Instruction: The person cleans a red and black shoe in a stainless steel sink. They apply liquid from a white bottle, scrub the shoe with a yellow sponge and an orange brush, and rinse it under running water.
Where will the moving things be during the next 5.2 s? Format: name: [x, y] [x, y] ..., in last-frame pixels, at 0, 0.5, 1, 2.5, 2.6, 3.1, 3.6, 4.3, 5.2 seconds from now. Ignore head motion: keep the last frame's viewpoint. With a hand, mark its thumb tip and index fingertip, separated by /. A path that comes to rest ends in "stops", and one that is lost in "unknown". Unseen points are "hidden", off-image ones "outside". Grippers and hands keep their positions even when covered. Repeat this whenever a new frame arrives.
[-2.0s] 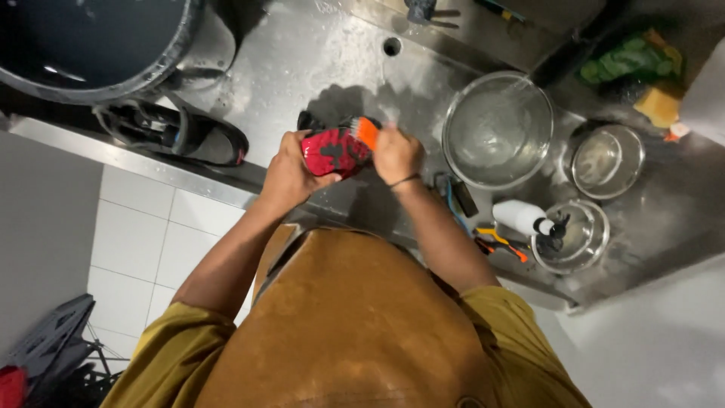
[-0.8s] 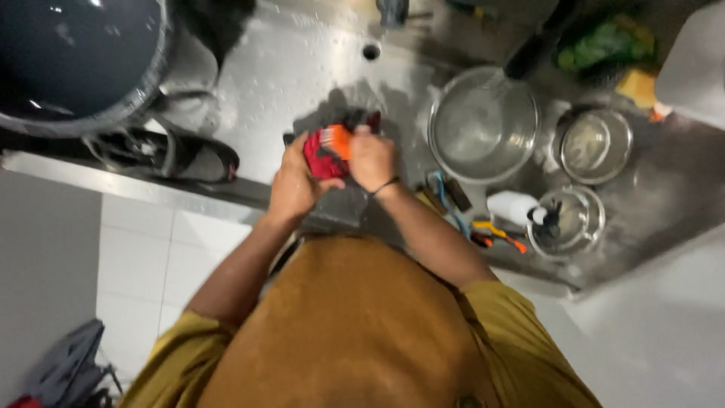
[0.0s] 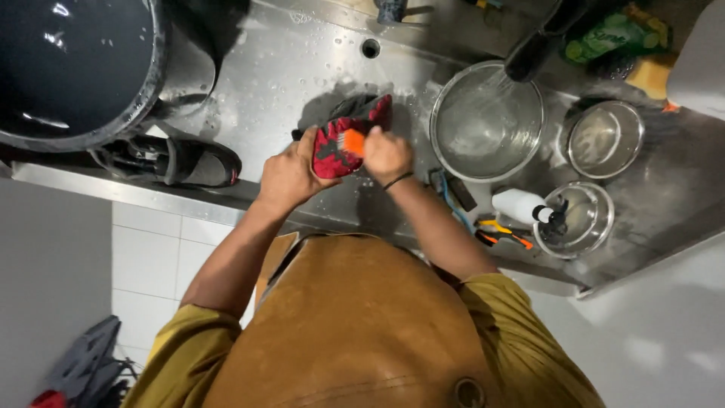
red and black shoe: [342, 142] [308, 145] [305, 133] [303, 137] [298, 132] [308, 133] [307, 135] [317, 124] [300, 172]
orange scrub brush: [356, 143] [326, 147] [333, 121] [439, 118] [485, 110] [347, 126] [336, 105] [369, 140] [420, 138]
left hand: [341, 183]/[312, 131] [319, 178]/[275, 140] [314, 172]/[271, 131] [296, 181]/[262, 130] [293, 179]/[259, 124] [306, 177]/[274, 121] [313, 179]/[280, 134] [280, 111]/[271, 77] [269, 196]/[275, 152]
right hand: [374, 129]/[377, 148] [354, 135]/[355, 133] [344, 110]/[354, 132] [444, 122]/[445, 133] [500, 109]/[498, 127] [348, 121]/[353, 121] [334, 107]/[353, 108] [382, 128]/[360, 156] [422, 149]/[428, 152]

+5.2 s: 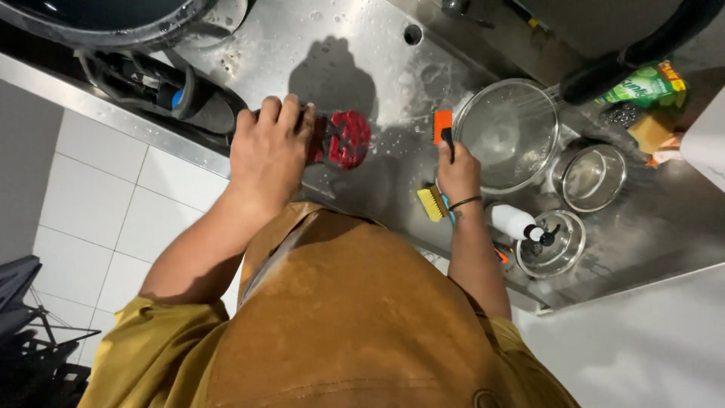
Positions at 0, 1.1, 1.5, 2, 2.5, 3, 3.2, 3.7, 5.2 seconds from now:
red and black shoe: [331, 138] [368, 114] [368, 115] [373, 112] [366, 115] [380, 122] [376, 114] [379, 115] [315, 145]
orange scrub brush: [444, 131] [400, 99] [363, 125] [369, 108] [378, 88] [389, 113] [374, 128] [397, 107] [343, 134]
left hand: [292, 157]/[311, 111] [328, 138]/[332, 101] [330, 131]/[331, 102] [334, 125]/[334, 110] [340, 122]/[343, 108] [343, 120]/[345, 107] [343, 122]/[346, 104] [337, 125]/[344, 101] [282, 158]/[296, 118]
right hand: [445, 142]/[447, 146] [399, 117]/[399, 97] [371, 131]/[376, 107] [371, 119]/[375, 93] [380, 114]/[388, 83] [387, 131]/[390, 107] [385, 139]/[386, 115] [396, 122]/[398, 106] [356, 115]/[359, 116]

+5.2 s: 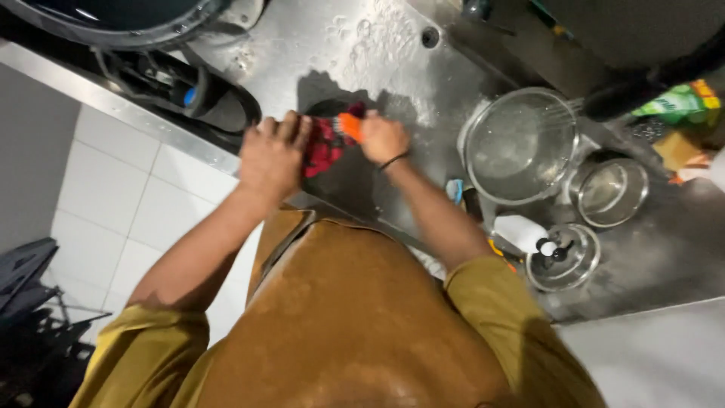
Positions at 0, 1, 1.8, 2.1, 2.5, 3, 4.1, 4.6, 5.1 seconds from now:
red and black shoe: [323, 141] [322, 115] [310, 118] [306, 111] [312, 115] [319, 120] [339, 91] [359, 174] [392, 185]
orange scrub brush: [352, 127] [373, 98] [382, 94] [392, 83] [511, 130] [337, 87] [461, 9] [606, 101] [647, 132]
left hand: [289, 153]/[304, 112] [284, 146]/[293, 108] [268, 158]/[276, 113] [268, 149]/[269, 103] [292, 163]/[276, 102] [305, 171]/[293, 117] [308, 168]/[273, 111] [291, 254]/[244, 210] [308, 260]/[275, 215]
right hand: [366, 109]/[369, 109] [392, 86]/[398, 105] [398, 71]/[404, 105] [408, 67]/[413, 89] [523, 121]/[525, 137] [363, 70]/[373, 89] [420, 58]/[429, 45] [503, 156]/[557, 72] [538, 179]/[603, 97]

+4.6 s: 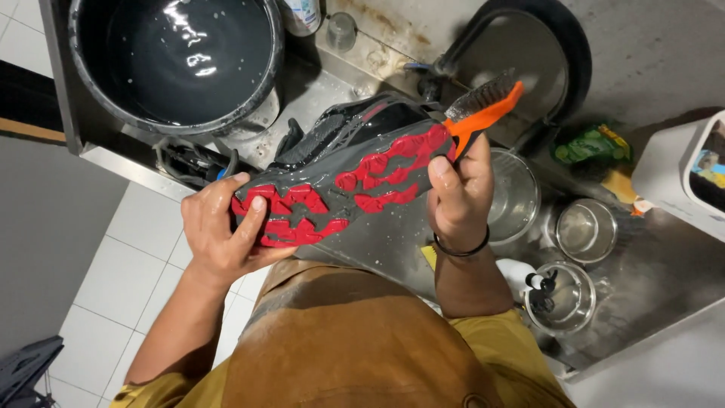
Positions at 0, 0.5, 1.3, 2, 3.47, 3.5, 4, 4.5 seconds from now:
red and black shoe: [342, 176] [364, 181] [372, 182] [380, 162] [334, 193] [336, 201] [329, 202] [355, 203]
orange scrub brush: [483, 117] [513, 131] [516, 137] [427, 108] [362, 197] [367, 202] [468, 174] [365, 184]
left hand: [298, 246]/[267, 200] [311, 248]/[287, 201] [319, 248]/[301, 201] [373, 217]/[340, 138] [341, 208]/[311, 157] [342, 212]/[313, 161] [332, 221]/[308, 174] [344, 227]/[343, 173]
right hand: [434, 158]/[453, 106] [460, 170]/[484, 118] [465, 179]/[487, 135] [391, 154]/[419, 122] [366, 203]/[380, 209] [366, 200]/[379, 206] [473, 184]/[476, 182] [386, 181]/[388, 199]

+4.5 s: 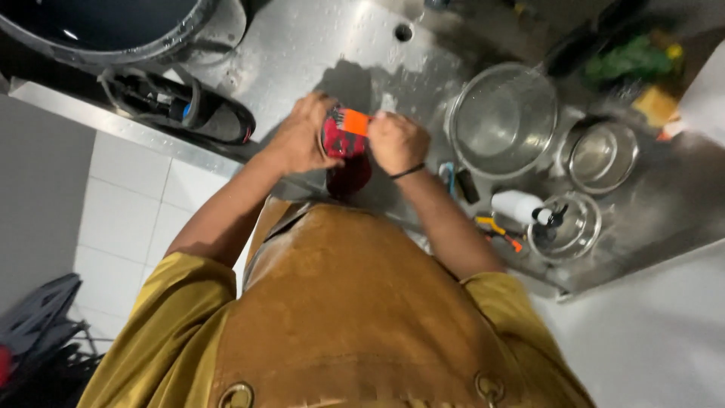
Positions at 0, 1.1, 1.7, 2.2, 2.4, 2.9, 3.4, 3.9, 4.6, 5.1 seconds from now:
red and black shoe: [346, 145] [318, 156] [340, 103] [333, 103] [329, 90] [343, 132] [337, 131] [316, 128] [316, 123] [315, 113]
orange scrub brush: [356, 122] [418, 127] [351, 110] [367, 115] [349, 106] [472, 124] [342, 153] [346, 123] [388, 106] [488, 132]
left hand: [335, 173]/[329, 109] [310, 177]/[292, 123] [334, 133]/[320, 70] [319, 130]/[289, 79] [325, 129]/[295, 79] [325, 169]/[332, 124] [316, 168]/[315, 128] [300, 168]/[309, 131] [276, 166]/[281, 128] [371, 126]/[367, 90]
right hand: [380, 117]/[383, 139] [437, 128]/[440, 142] [384, 113]/[381, 130] [374, 104]/[375, 122] [375, 112]/[372, 129] [486, 125]/[480, 142] [375, 142]/[374, 160] [383, 124]/[387, 128] [406, 100]/[404, 120] [503, 134]/[497, 146]

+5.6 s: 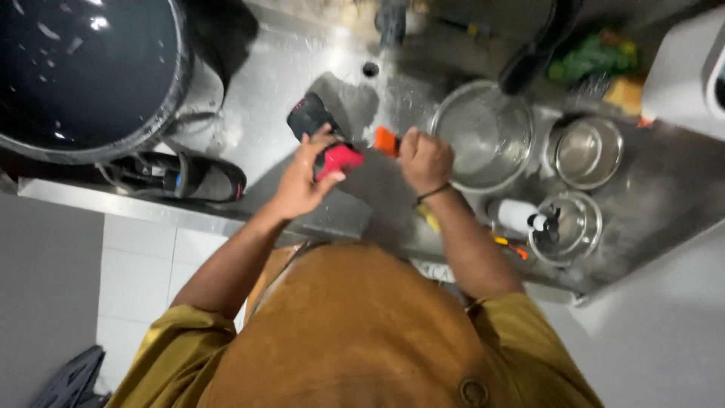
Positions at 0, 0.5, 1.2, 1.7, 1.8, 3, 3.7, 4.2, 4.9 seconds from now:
red and black shoe: [328, 147] [306, 156] [308, 151] [310, 149] [315, 135] [316, 136] [307, 143] [307, 143] [312, 155]
orange scrub brush: [387, 142] [459, 131] [350, 144] [466, 103] [482, 114] [329, 155] [383, 102] [448, 118] [350, 154]
left hand: [342, 167]/[328, 130] [307, 186]/[296, 153] [295, 190]/[285, 168] [282, 192]/[279, 165] [297, 186]/[287, 157] [291, 185]/[298, 147] [272, 197]/[279, 154] [354, 139]/[336, 97] [335, 185]/[329, 141]
right hand: [411, 123]/[410, 149] [471, 128]/[471, 143] [359, 132]/[362, 149] [466, 110]/[468, 108] [483, 117]/[493, 129] [336, 150]/[355, 160] [384, 109]/[400, 120] [467, 113]/[467, 128] [379, 120]/[389, 137]

